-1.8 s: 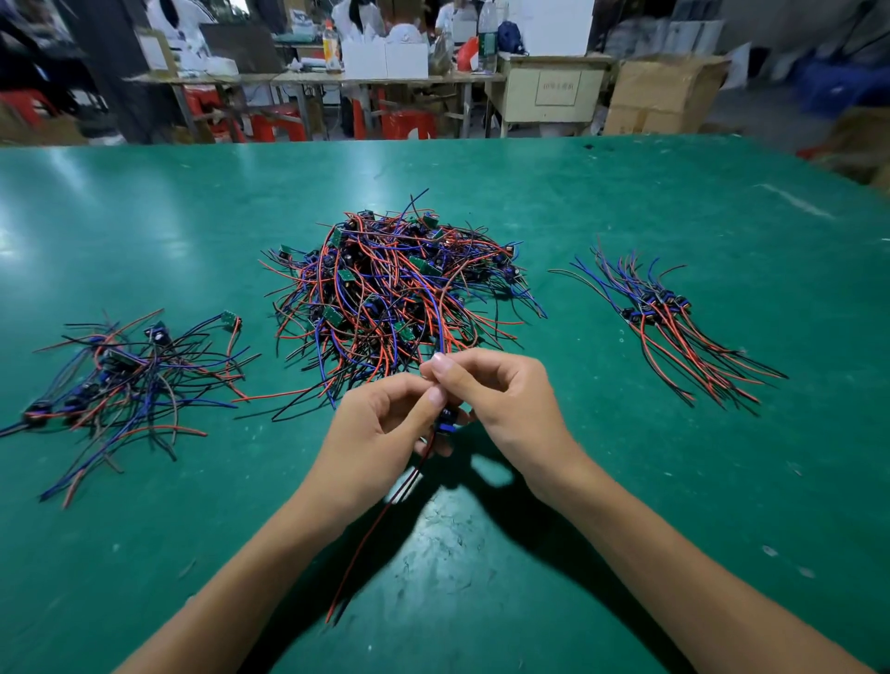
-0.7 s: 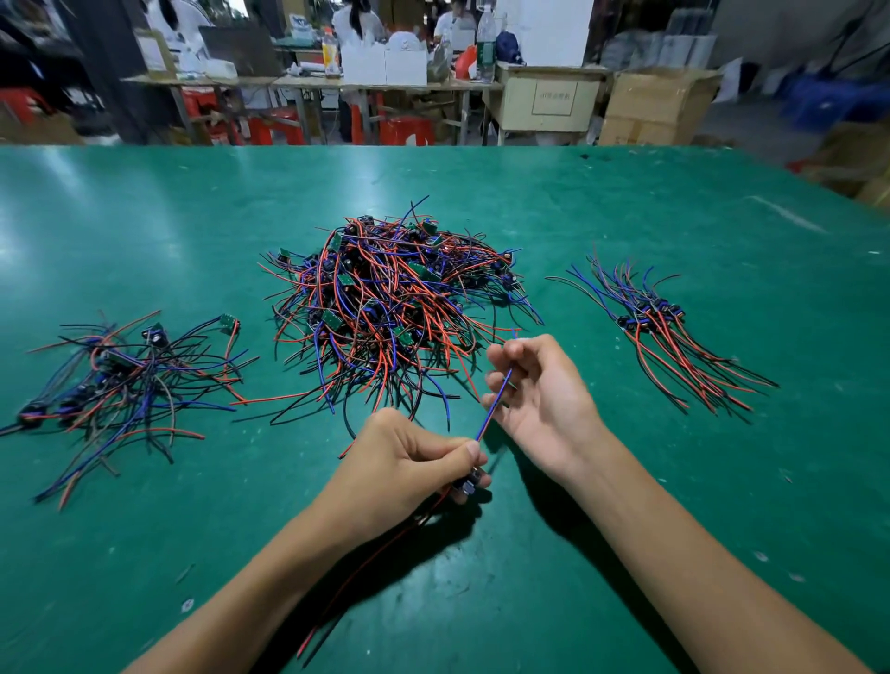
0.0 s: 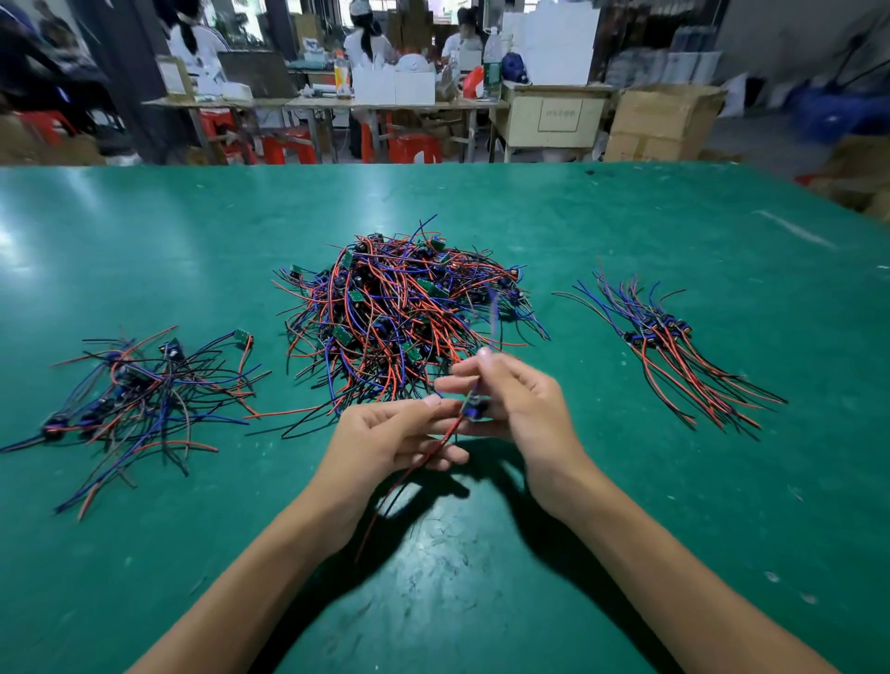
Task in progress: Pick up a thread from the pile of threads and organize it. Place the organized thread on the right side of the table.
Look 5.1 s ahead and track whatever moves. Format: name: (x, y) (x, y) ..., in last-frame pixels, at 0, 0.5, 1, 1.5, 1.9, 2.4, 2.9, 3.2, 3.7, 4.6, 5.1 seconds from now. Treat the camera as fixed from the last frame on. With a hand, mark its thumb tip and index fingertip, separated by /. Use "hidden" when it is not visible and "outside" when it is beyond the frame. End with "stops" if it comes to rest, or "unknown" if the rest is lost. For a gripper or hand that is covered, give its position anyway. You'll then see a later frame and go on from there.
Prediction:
small circuit board with colored wires: (474, 407) (543, 358) (539, 366) hidden hidden hidden hidden hidden hidden hidden hidden
small circuit board with colored wires: hidden hidden hidden hidden hidden (511, 297) (435, 361) (431, 366) (444, 378) (460, 406) (449, 453)
left hand: (439, 401)/(465, 411) (452, 405)/(465, 406) (420, 389)/(437, 399) (415, 399)/(418, 402) (382, 397)/(384, 388) (372, 390)/(374, 379) (431, 383)/(433, 346) (421, 383)/(432, 357) (431, 409)/(426, 364) (432, 424)/(436, 376) (468, 439)/(468, 440)
right hand: (479, 350)/(452, 375) (559, 325)/(541, 316) (546, 318)/(519, 322) (631, 301)/(647, 304) (542, 316)/(552, 317) (584, 307)/(579, 315) (560, 297)/(543, 301) (567, 291)/(552, 305) (537, 303)/(526, 316) (531, 308)/(540, 296) (493, 313)/(463, 323)

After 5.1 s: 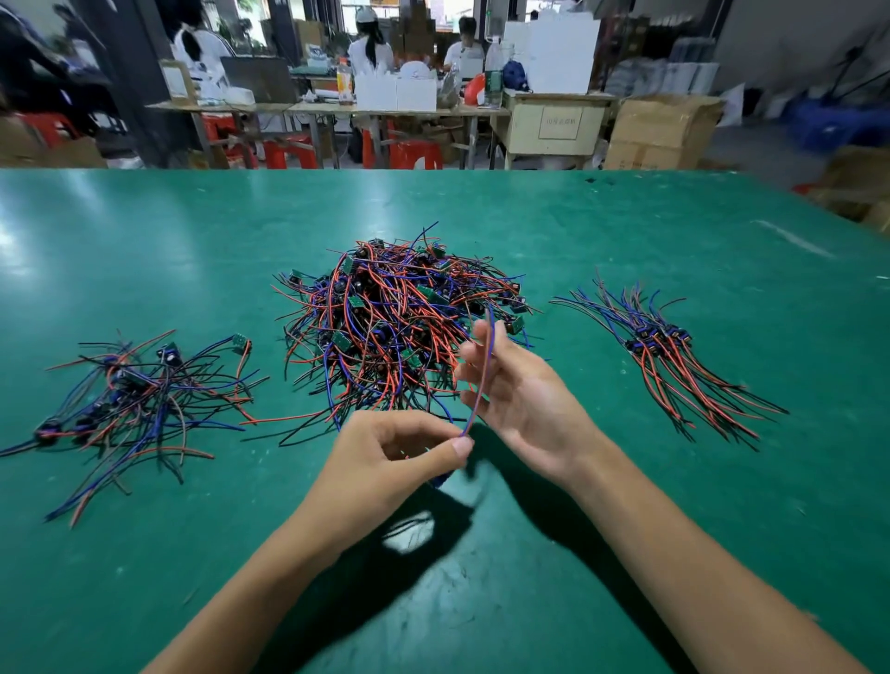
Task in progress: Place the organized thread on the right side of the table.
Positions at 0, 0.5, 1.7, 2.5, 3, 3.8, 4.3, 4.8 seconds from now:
small circuit board with colored wires: (448, 463) (421, 439) (433, 464) (422, 447) (384, 371) (421, 407) (407, 432) (432, 436)
left hand: (468, 448)/(467, 449) (432, 407)/(437, 410) (446, 431)/(444, 450) (441, 419)/(438, 434) (366, 363)/(370, 364) (417, 379)/(438, 388) (418, 409)/(437, 422) (438, 427)/(448, 444)
right hand: (493, 321)/(464, 331) (430, 378)/(416, 385) (490, 342)/(467, 336) (427, 385)/(407, 407) (395, 402)/(400, 384) (422, 383)/(440, 408) (421, 388)/(403, 391) (451, 379)/(430, 398)

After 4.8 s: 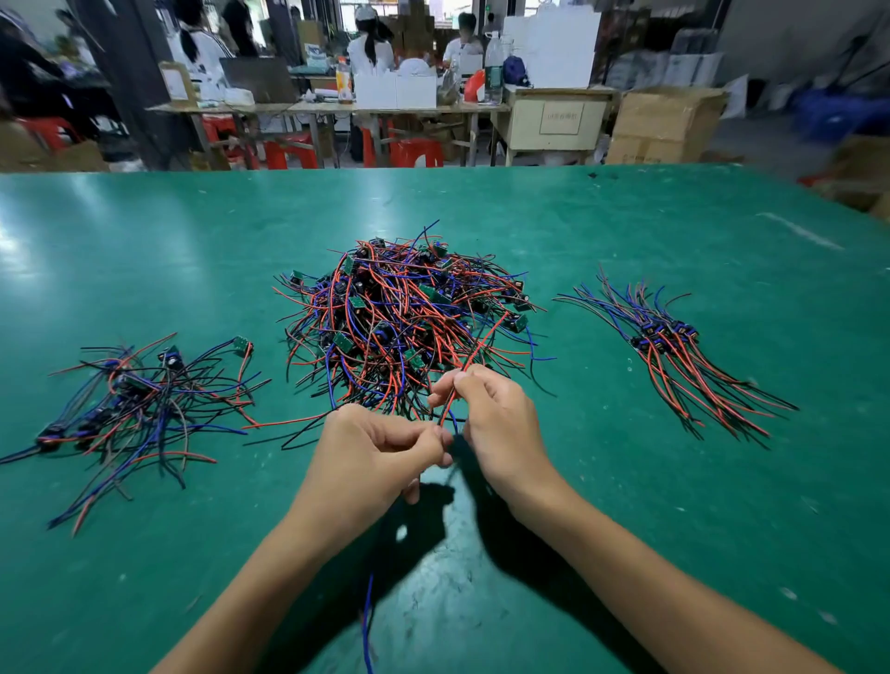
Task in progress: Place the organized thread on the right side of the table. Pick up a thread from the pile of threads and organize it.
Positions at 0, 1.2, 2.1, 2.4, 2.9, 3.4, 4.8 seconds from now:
small circuit board with colored wires: (435, 438) (447, 381) hidden hidden hidden hidden hidden
small circuit board with colored wires: hidden hidden (519, 321) (519, 321) (519, 321) (533, 366) (432, 405)
left hand: (441, 428)/(451, 446) (421, 413)/(435, 388) (415, 403)/(427, 392) (422, 406)/(433, 401) (430, 417)/(442, 414) (432, 418)/(445, 416) (428, 398)/(446, 414)
right hand: (454, 379)/(432, 399) (480, 340)/(462, 361) (607, 331)/(601, 315) (512, 368)/(533, 365) (526, 361)/(518, 347) (581, 301)/(574, 317) (436, 421)/(430, 351)

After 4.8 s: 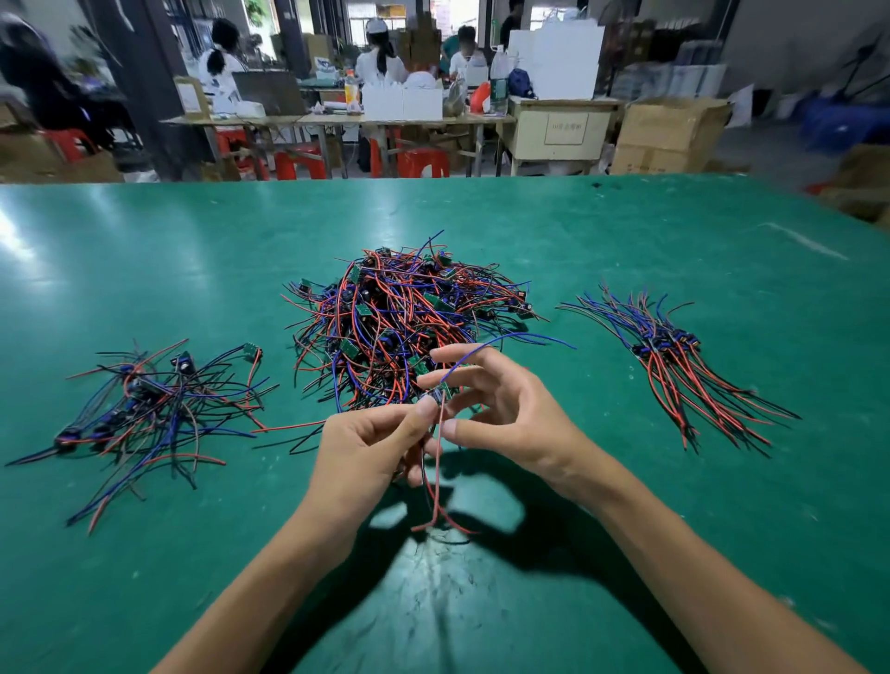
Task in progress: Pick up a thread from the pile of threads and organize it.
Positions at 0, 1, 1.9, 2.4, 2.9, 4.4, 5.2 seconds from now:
small circuit board with colored wires: (435, 410) (451, 416) (451, 443) (438, 447) (437, 455) (437, 473) (441, 488)
left hand: (432, 403)/(449, 419) (454, 424)/(465, 434) (447, 427)/(463, 421) (440, 423)/(449, 422) (446, 428)/(453, 426) (456, 451)/(459, 442) (462, 463)/(462, 465)
right hand: (440, 426)/(434, 358) (460, 381)/(451, 352) (446, 403)/(435, 366) (450, 407)/(436, 372) (448, 408)/(434, 387) (469, 384)/(447, 397) (502, 379)/(479, 378)

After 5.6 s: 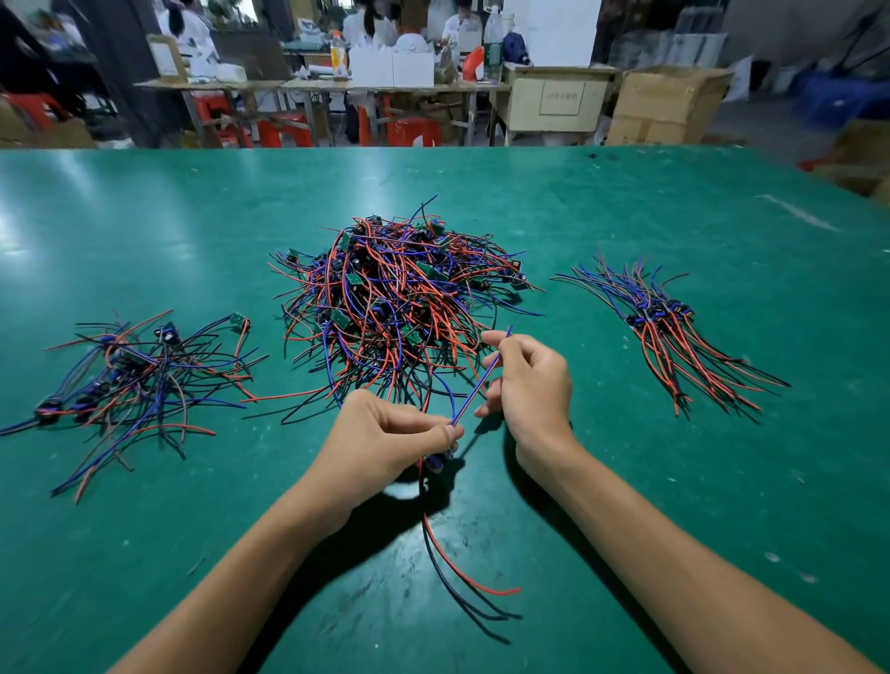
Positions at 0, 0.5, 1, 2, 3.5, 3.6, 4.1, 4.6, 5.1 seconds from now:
small circuit board with colored wires: (435, 460) (424, 437) (388, 354) (395, 338) (445, 404) (443, 405) (431, 419) (418, 428) (423, 438)
left hand: (456, 434)/(456, 434) (443, 410)/(447, 411) (366, 338)/(363, 328) (375, 338)/(376, 341) (450, 403)/(455, 390) (461, 409)/(455, 390) (444, 405)/(444, 416) (436, 398)/(444, 415) (442, 400)/(446, 423)
right hand: (504, 347)/(480, 346) (506, 321)/(477, 323) (391, 408)/(400, 380) (446, 338)/(424, 347) (458, 356)/(449, 347) (456, 359)/(447, 356) (430, 375)/(432, 389) (425, 360)/(413, 384) (442, 363)/(418, 389)

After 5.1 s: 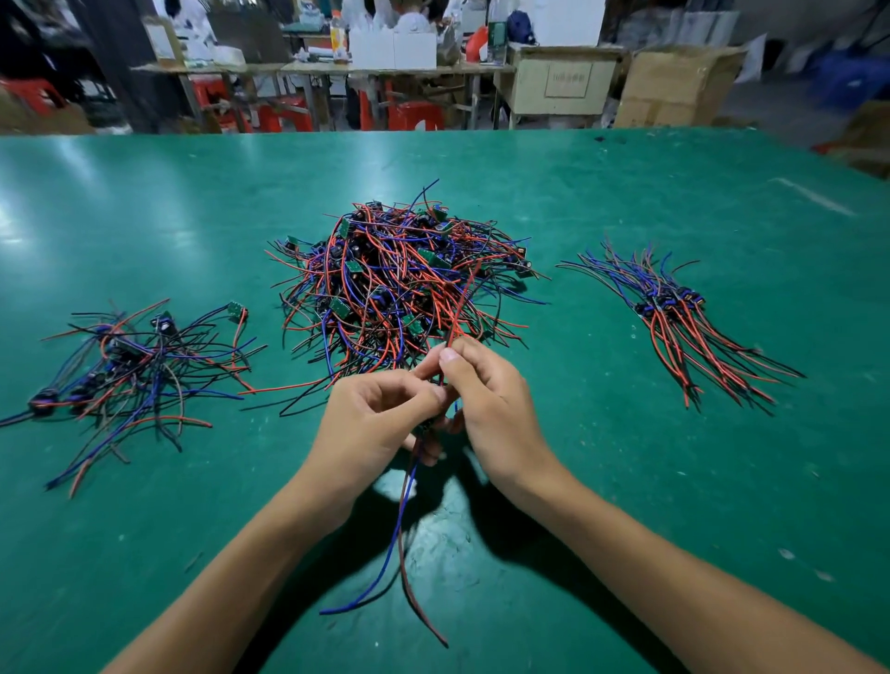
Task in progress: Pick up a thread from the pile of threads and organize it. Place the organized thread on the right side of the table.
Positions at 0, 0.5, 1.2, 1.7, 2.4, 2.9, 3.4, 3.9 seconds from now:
small circuit board with colored wires: (424, 431) (441, 457) (424, 426) (447, 368) (472, 338) (587, 264) (649, 305) (644, 322)
left hand: (444, 392)/(448, 416) (466, 428)/(456, 447) (446, 398)/(445, 416) (449, 388)/(452, 366) (443, 391)/(444, 358) (412, 361)/(419, 343) (403, 358)/(416, 358) (410, 366)/(425, 370)
right hand: (443, 354)/(419, 380) (505, 329)/(494, 334) (451, 322)/(420, 342) (482, 305)/(460, 315) (485, 326)/(492, 314) (591, 272)/(607, 266) (681, 296)/(663, 301) (651, 303)/(670, 269)

